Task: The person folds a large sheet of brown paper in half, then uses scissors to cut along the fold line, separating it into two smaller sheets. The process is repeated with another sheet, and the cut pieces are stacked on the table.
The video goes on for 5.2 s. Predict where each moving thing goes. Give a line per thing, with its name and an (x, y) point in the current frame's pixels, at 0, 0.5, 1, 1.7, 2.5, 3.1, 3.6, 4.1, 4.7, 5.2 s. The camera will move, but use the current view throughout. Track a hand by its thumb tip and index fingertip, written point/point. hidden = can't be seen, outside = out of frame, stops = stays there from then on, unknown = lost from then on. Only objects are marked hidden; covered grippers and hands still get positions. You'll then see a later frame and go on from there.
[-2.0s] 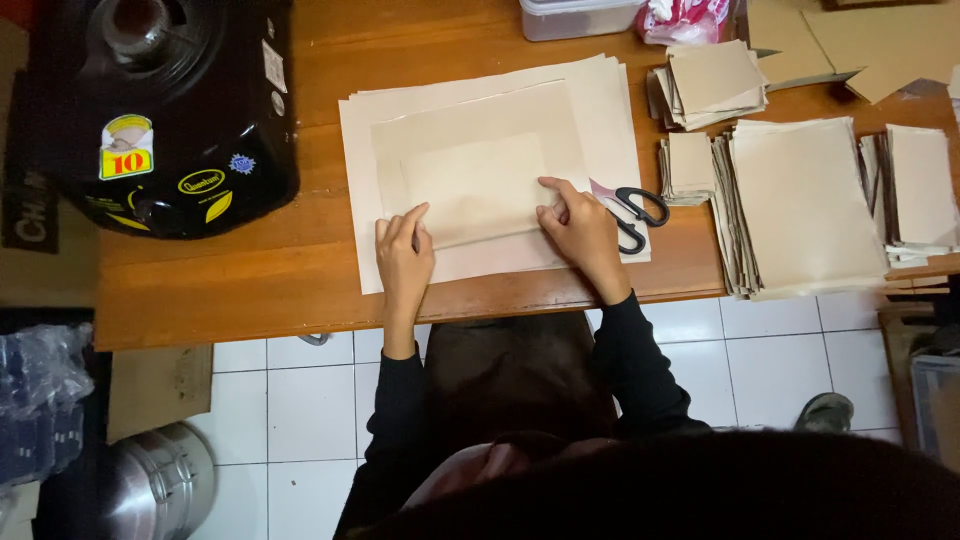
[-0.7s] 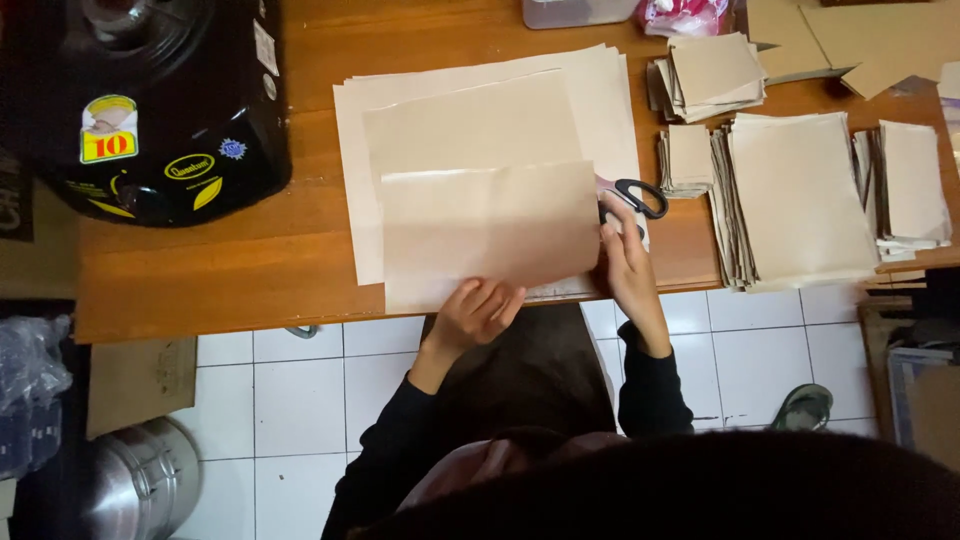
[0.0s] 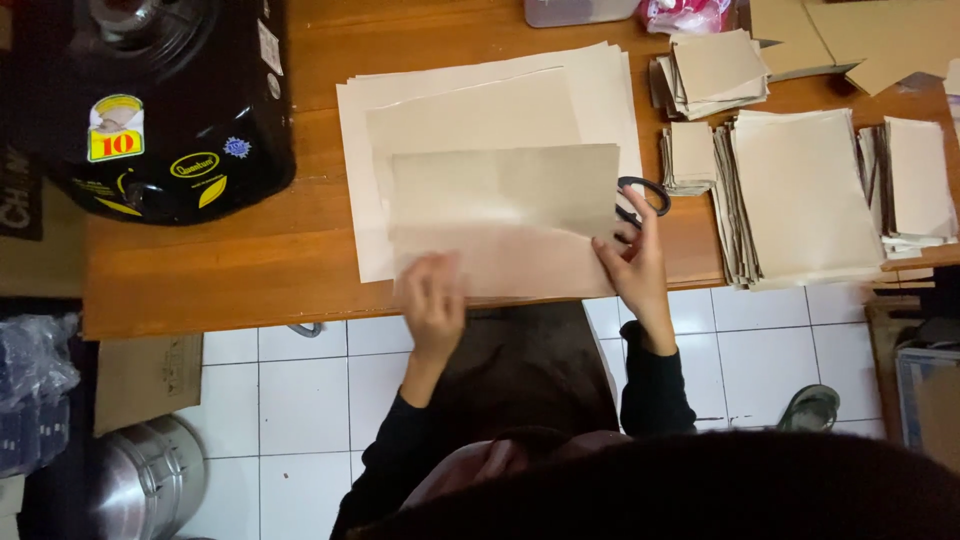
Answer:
brown paper sheet: (504, 220) (598, 105) (538, 111) (512, 241) (490, 214) (491, 206) stops
left hand: (459, 278)/(451, 262) (364, 204)/(347, 182) (467, 213)/(383, 186) (438, 249)/(446, 253) (431, 258)/(434, 260) (433, 239)/(424, 237) (431, 242)/(424, 240) (430, 242)/(424, 241) (430, 245)/(418, 217) (469, 236)/(472, 200)
right hand: (598, 241)/(630, 187) (662, 183)/(723, 154) (616, 203)/(651, 185) (594, 256)/(615, 214) (554, 258)/(551, 260) (548, 226)/(568, 211) (546, 216)/(570, 185) stops

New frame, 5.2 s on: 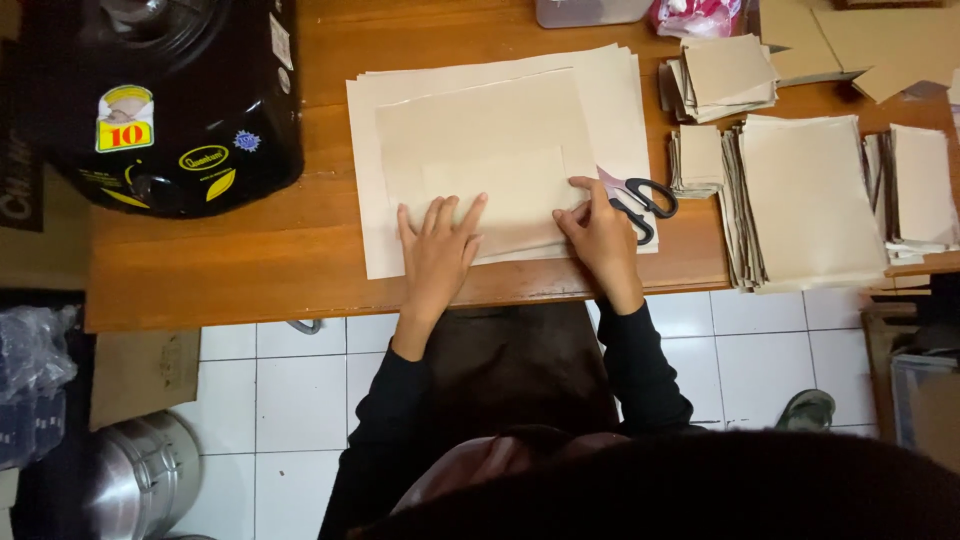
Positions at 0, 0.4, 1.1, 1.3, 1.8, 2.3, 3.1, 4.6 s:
brown paper sheet: (495, 202) (495, 205) (496, 208) (494, 207) (494, 201) (522, 229) (448, 150) (456, 168)
black-handled scissors: (634, 198) (634, 198) (634, 198) (634, 198) (634, 198) (634, 198) (648, 219) (573, 269)
left hand: (479, 234)/(482, 199) (477, 237)/(484, 200) (469, 236)/(471, 195) (470, 237)/(470, 196) (474, 240)/(473, 197) (507, 251)/(495, 239) (442, 184)/(447, 182) (471, 210)/(447, 191)
right hand: (560, 217)/(573, 186) (586, 175)/(603, 159) (592, 170)/(557, 206) (564, 206)/(586, 211) (546, 220)/(573, 213) (605, 179)/(601, 178) (644, 251)/(668, 230) (609, 293)/(550, 315)

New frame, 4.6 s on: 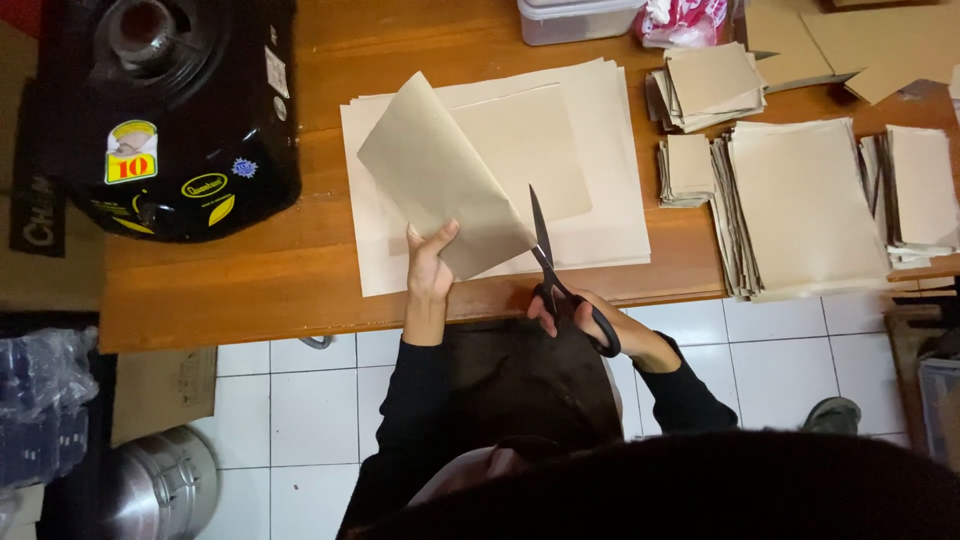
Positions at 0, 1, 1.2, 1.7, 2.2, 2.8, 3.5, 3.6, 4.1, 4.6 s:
brown paper sheet: (444, 180) (445, 182) (444, 183) (448, 185) (443, 190) (456, 193) (464, 196) (464, 196) (468, 185) (484, 187)
black-handled scissors: (552, 276) (542, 281) (543, 279) (542, 281) (535, 285) (537, 281) (537, 272) (535, 271) (539, 264) (551, 258)
left hand: (460, 221)/(437, 202) (462, 215)/(450, 200) (467, 218)/(449, 197) (468, 220)/(456, 200) (465, 219)/(453, 196) (470, 235)/(459, 206) (477, 234)/(468, 205) (477, 233)/(467, 202) (473, 186)/(390, 148) (463, 115)/(487, 80)
right hand: (584, 298)/(533, 322) (548, 312)/(548, 331) (560, 302)/(537, 326) (547, 311)/(544, 330) (534, 320)/(543, 337) (537, 310)/(540, 329) (526, 300)/(539, 318) (524, 301)/(538, 318) (522, 293)/(546, 306) (535, 285)/(562, 301)

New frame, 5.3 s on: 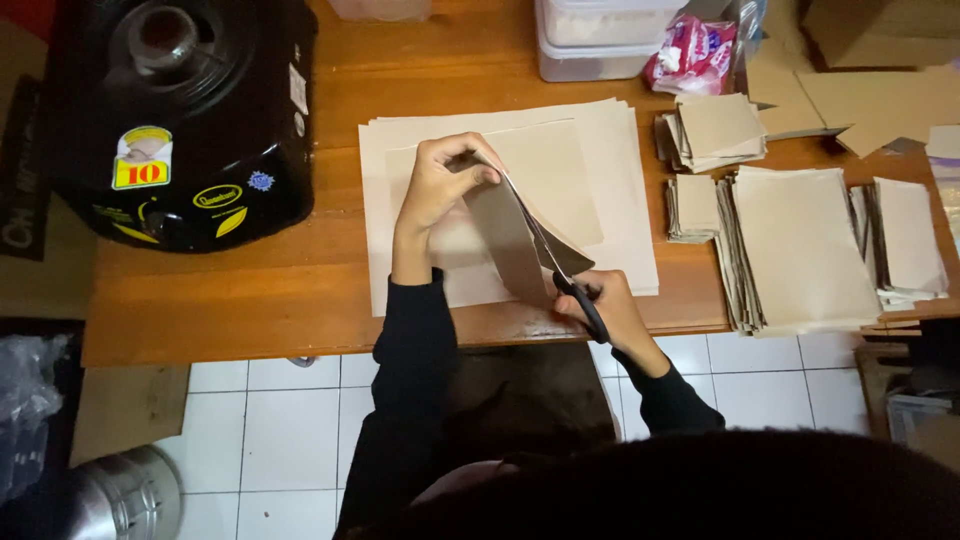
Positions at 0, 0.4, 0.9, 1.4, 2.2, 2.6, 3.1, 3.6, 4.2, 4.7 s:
brown paper sheet: (513, 233) (510, 244) (523, 254) (512, 254) (492, 182) (501, 187) (504, 206) (501, 147) (503, 174) (419, 79)
black-handled scissors: (558, 272) (553, 265) (554, 257) (577, 234) (601, 243) (603, 243) (630, 242) stops
left hand: (508, 173)/(505, 170) (510, 188)/(507, 182) (528, 192)/(519, 185) (516, 191)/(509, 186) (411, 117)/(407, 125) (429, 118)/(422, 126) (483, 131)/(469, 115) (488, 134)/(461, 113) (479, 148)/(459, 111) (409, 108)/(379, 94)
right hand: (538, 309)/(579, 319) (534, 300)/(567, 313) (535, 284)/(564, 308) (553, 270)/(562, 276) (631, 243)/(643, 243) (639, 237)/(647, 237) (534, 185)/(532, 175) (571, 153)/(568, 157) (542, 170)/(553, 152) (645, 153)/(687, 157)

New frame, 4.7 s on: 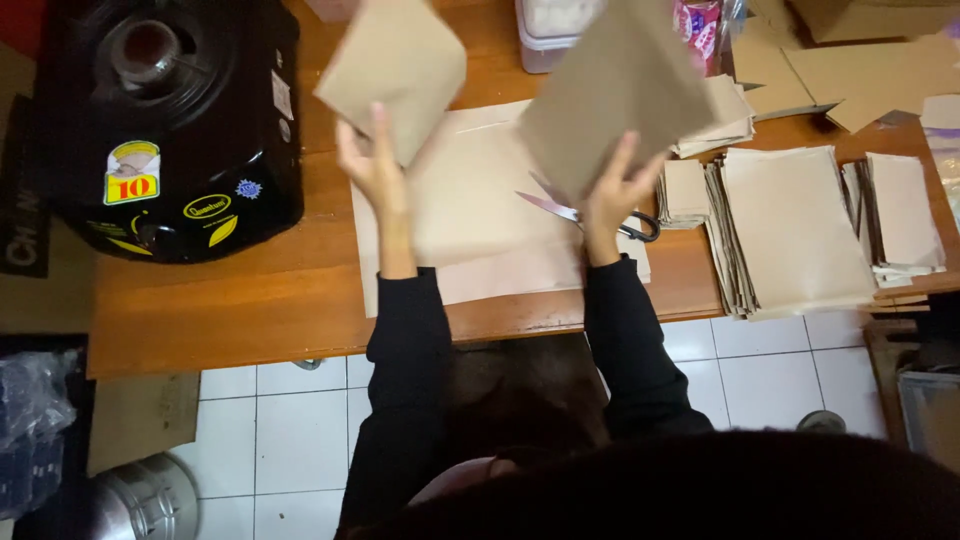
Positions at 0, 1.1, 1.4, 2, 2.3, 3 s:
brown paper sheet: (393, 72) (505, 145) (502, 144) (501, 146) (598, 99) (595, 117)
brown paper half sheet: (615, 102) (543, 135) (532, 137) (507, 140) (584, 118) (599, 121)
left hand: (385, 101)/(355, 90) (453, 124)/(444, 120) (456, 123)/(456, 105) (472, 119)/(451, 93) (420, 131)/(435, 109) (449, 126)/(483, 101)
right hand: (626, 134)/(670, 136) (540, 157)/(552, 133) (542, 152)/(554, 124) (522, 165)/(555, 127) (626, 111)/(675, 89) (592, 165)/(668, 157)

